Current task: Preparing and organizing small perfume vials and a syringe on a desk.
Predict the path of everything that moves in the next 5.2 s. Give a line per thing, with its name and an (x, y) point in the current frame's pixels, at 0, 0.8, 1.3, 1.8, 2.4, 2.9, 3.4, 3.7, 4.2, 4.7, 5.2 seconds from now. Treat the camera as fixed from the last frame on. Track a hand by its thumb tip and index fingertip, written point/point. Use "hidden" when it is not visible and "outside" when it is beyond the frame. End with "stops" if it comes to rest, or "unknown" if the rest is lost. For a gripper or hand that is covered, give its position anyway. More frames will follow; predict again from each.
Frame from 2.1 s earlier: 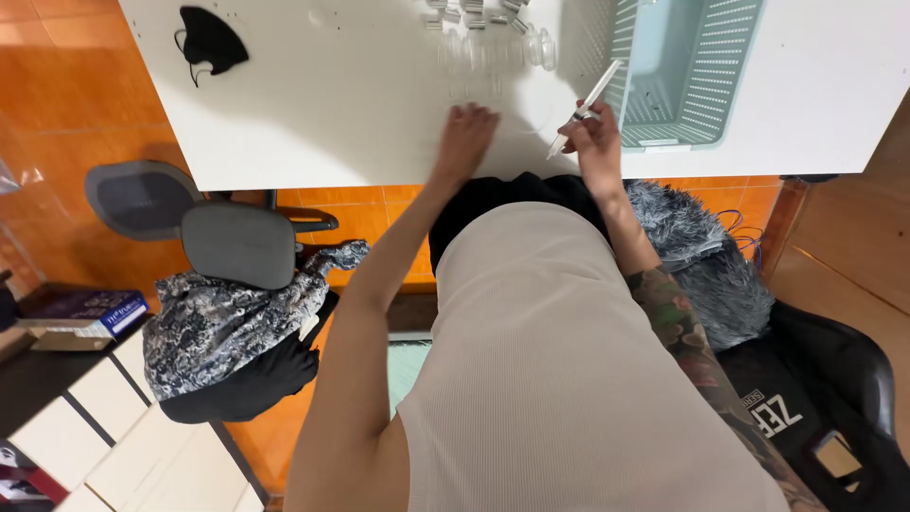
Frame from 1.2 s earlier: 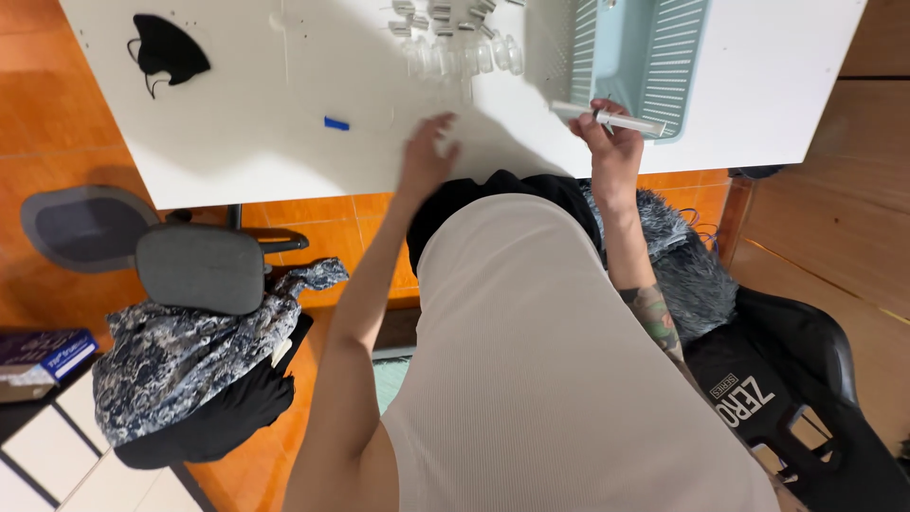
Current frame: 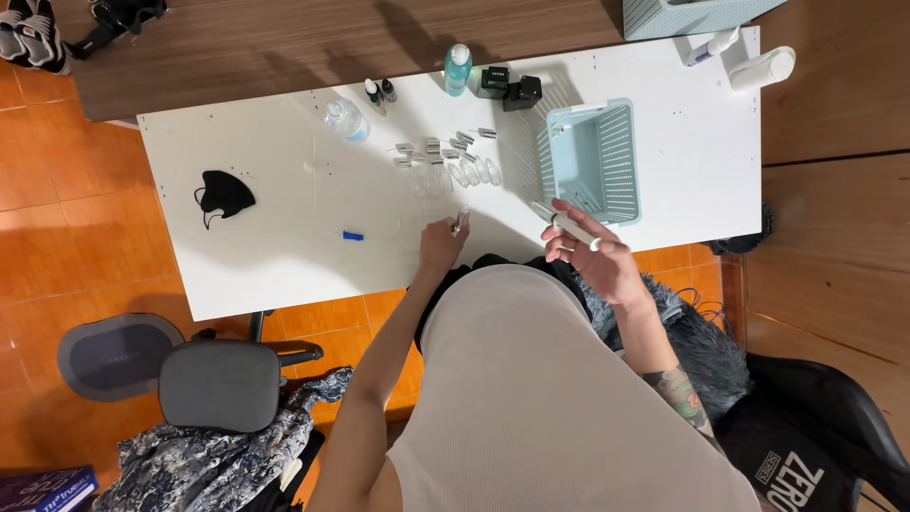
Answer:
clear plastic syringe: (566, 225) (613, 225) (632, 224) (625, 207) (593, 208) (633, 205) (608, 191) (605, 184) (600, 184) stops
small clear glass vial: (459, 222) (486, 211) (498, 228) (474, 211) (447, 219) (495, 198) (492, 197) (489, 197) stops
left hand: (468, 226)/(457, 230) (489, 213)/(479, 189) (505, 226)/(494, 206) (488, 213)/(471, 191) (464, 221)/(448, 197) (494, 200)/(488, 182) stops
right hand: (608, 247)/(557, 205) (729, 245)/(589, 193) (755, 237)/(606, 192) (757, 211)/(597, 172) (732, 213)/(557, 174) (767, 209)/(598, 180) (731, 181)/(578, 164) (727, 173)/(575, 164) (720, 171)/(580, 160) (716, 165)/(575, 156) (712, 166)/(572, 163)

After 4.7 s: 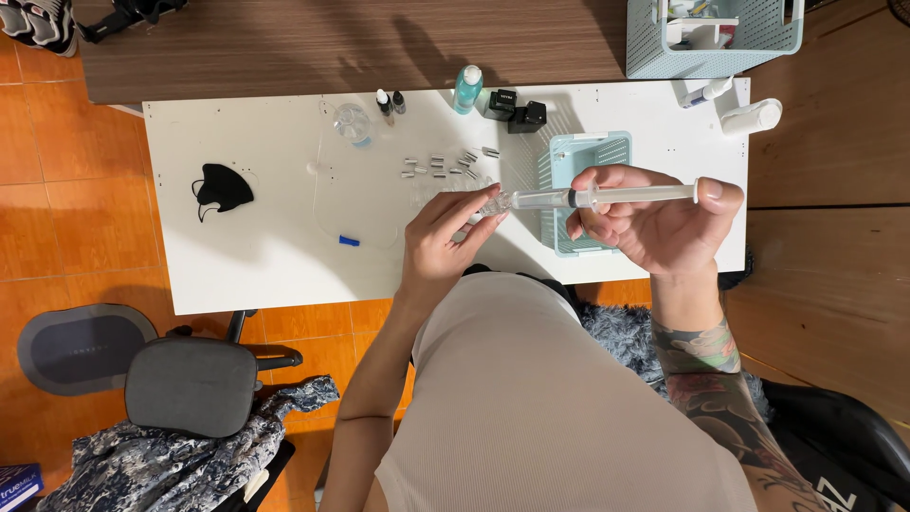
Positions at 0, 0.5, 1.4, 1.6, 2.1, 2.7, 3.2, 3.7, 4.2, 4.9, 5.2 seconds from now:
clear plastic syringe: (597, 196) (599, 197) (603, 193) (597, 193) (585, 187) (576, 186) (569, 184) (520, 145) (337, 96) (341, 103) (340, 102)
small clear glass vial: (491, 206) (493, 207) (499, 206) (497, 206) (492, 204) (488, 203) (487, 202) (443, 201) (384, 232) (384, 221) (387, 223)
left hand: (499, 212)/(497, 186) (500, 212)/(498, 187) (506, 211)/(503, 188) (504, 211)/(501, 188) (497, 210)/(495, 185) (494, 209)/(491, 184) (491, 209)/(488, 184) (455, 207)/(441, 182) (395, 233)/(382, 218) (395, 225)/(380, 206) (398, 226)/(383, 207)
right hand: (714, 187)/(581, 170) (710, 188)/(578, 177) (707, 182)/(586, 174) (702, 181)/(585, 173) (690, 175)/(574, 168) (680, 180)/(569, 173) (671, 181)/(568, 175) (626, 127)/(536, 131) (366, 83)/(342, 97) (352, 102)/(342, 104) (352, 99)/(342, 104)

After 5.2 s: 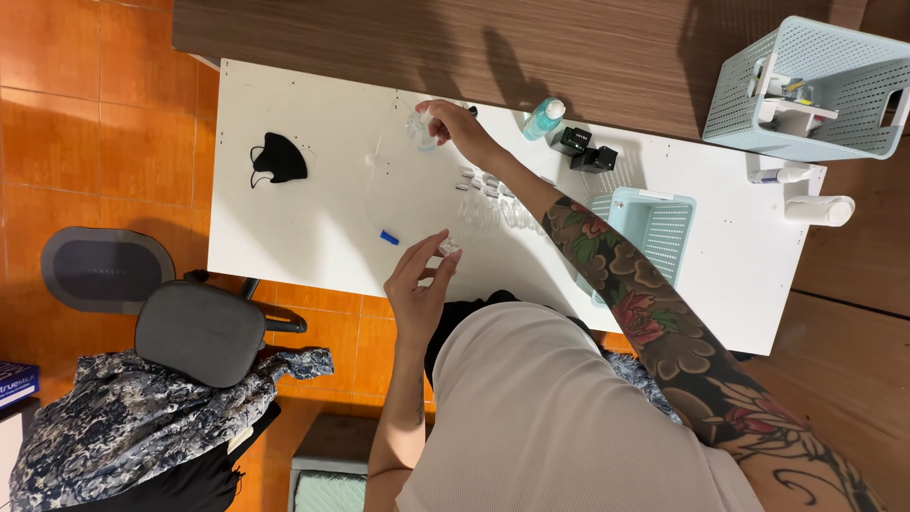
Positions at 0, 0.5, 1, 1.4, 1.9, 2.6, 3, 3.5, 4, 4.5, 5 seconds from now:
clear plastic syringe: (427, 117) (428, 119) (434, 121) (467, 167) (552, 265) stops
small clear glass vial: (446, 249) (447, 247) (450, 249) (453, 248) (471, 248) (492, 256) (525, 270) (556, 310) (562, 322) (559, 325) (565, 320)
silver spray cap with dip tube: (551, 186) (551, 186) (551, 186) (551, 186) (551, 186) (578, 209) (601, 228) (637, 345) (630, 375) (597, 350) (598, 341)
left hand: (456, 254)/(446, 233) (458, 254)/(448, 234) (461, 256)/(451, 236) (465, 255)/(454, 233) (483, 255)/(475, 235) (500, 259)/(493, 238) (537, 276)/(530, 254) (562, 317)/(561, 296) (566, 327)/(571, 309) (567, 326)/(580, 312) (572, 324)/(581, 309)
right hand: (432, 109)/(419, 109) (439, 109)/(417, 114) (443, 114)/(426, 115) (466, 166)/(448, 160) (536, 282)/(532, 270) (548, 184)/(555, 183) (591, 229)/(593, 213) (622, 339)/(623, 316) (622, 372)/(615, 350) (574, 350)/(590, 325) (582, 343)/(588, 318)

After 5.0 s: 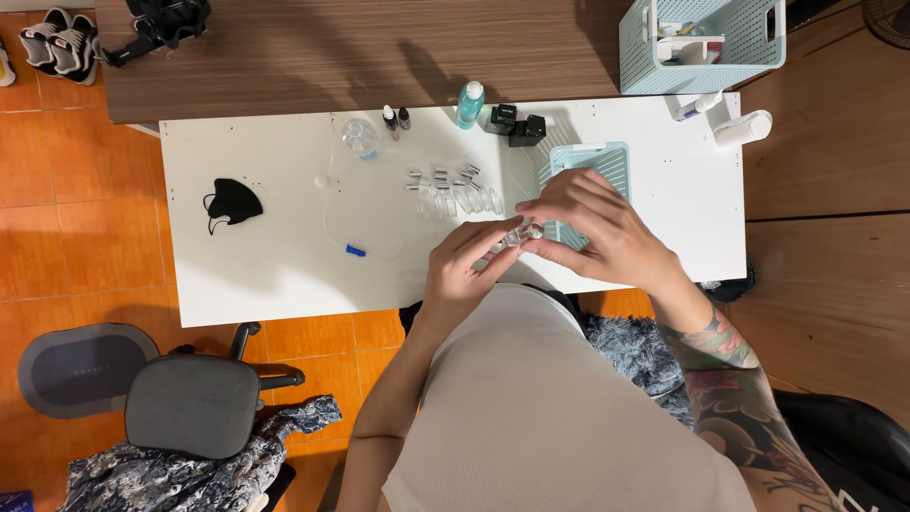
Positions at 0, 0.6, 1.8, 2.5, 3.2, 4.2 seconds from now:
small clear glass vial: (510, 239) (512, 237) (516, 233) (527, 222) (621, 154) (566, 178)
silver spray cap with dip tube: (530, 229) (535, 230) (545, 224) (556, 218) (636, 152) (567, 171)
left hand: (519, 242)/(520, 221) (525, 240)/(526, 215) (534, 234)/(531, 214) (538, 223)/(540, 203) (510, 235)/(503, 200) (475, 238)/(469, 215)
right hand: (526, 248)/(519, 216) (539, 239)/(530, 217) (525, 238)/(535, 215) (550, 225)/(552, 214) (631, 157)/(641, 144) (563, 175)/(572, 166)

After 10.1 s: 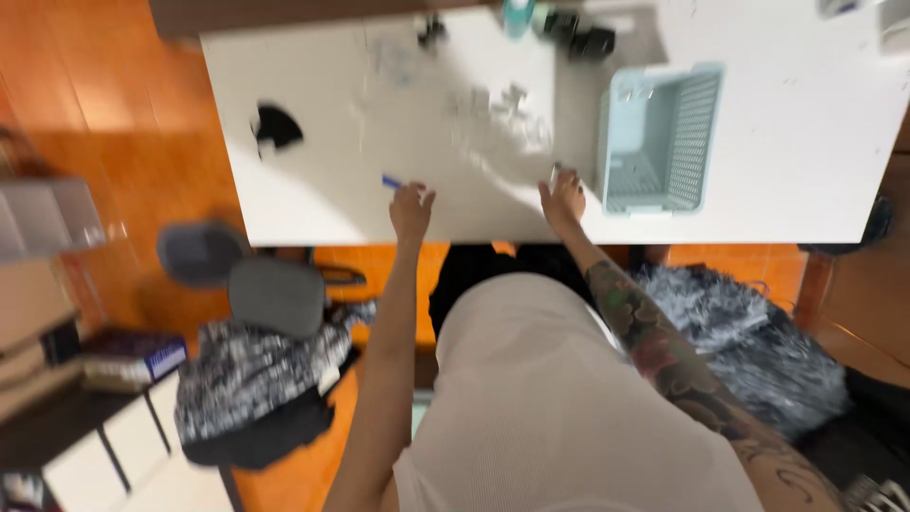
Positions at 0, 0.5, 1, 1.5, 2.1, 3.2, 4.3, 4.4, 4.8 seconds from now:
clear plastic syringe: (555, 178) (542, 192) (549, 193) (526, 212) (555, 220) (573, 200) (586, 232) stops
thin clear tube with blue clamp: (392, 182) (391, 188) (384, 209) (378, 212) (417, 253) (444, 225) (467, 251) (467, 250) (481, 241)
left hand: (432, 191)/(422, 188) (431, 192)/(426, 193) (369, 187)/(371, 180) (381, 195)/(404, 184) (472, 215)/(477, 208) (491, 196)/(498, 187) (511, 225)/(518, 214) (513, 226)/(520, 216) (520, 221)/(525, 213)
right hand: (539, 180)/(561, 175) (531, 196)/(544, 193) (542, 195)/(532, 176) (509, 225)/(513, 185) (538, 232)/(543, 205) (560, 210)/(560, 187) (573, 241)/(574, 217) (574, 241)/(575, 217) (581, 240)/(578, 217)

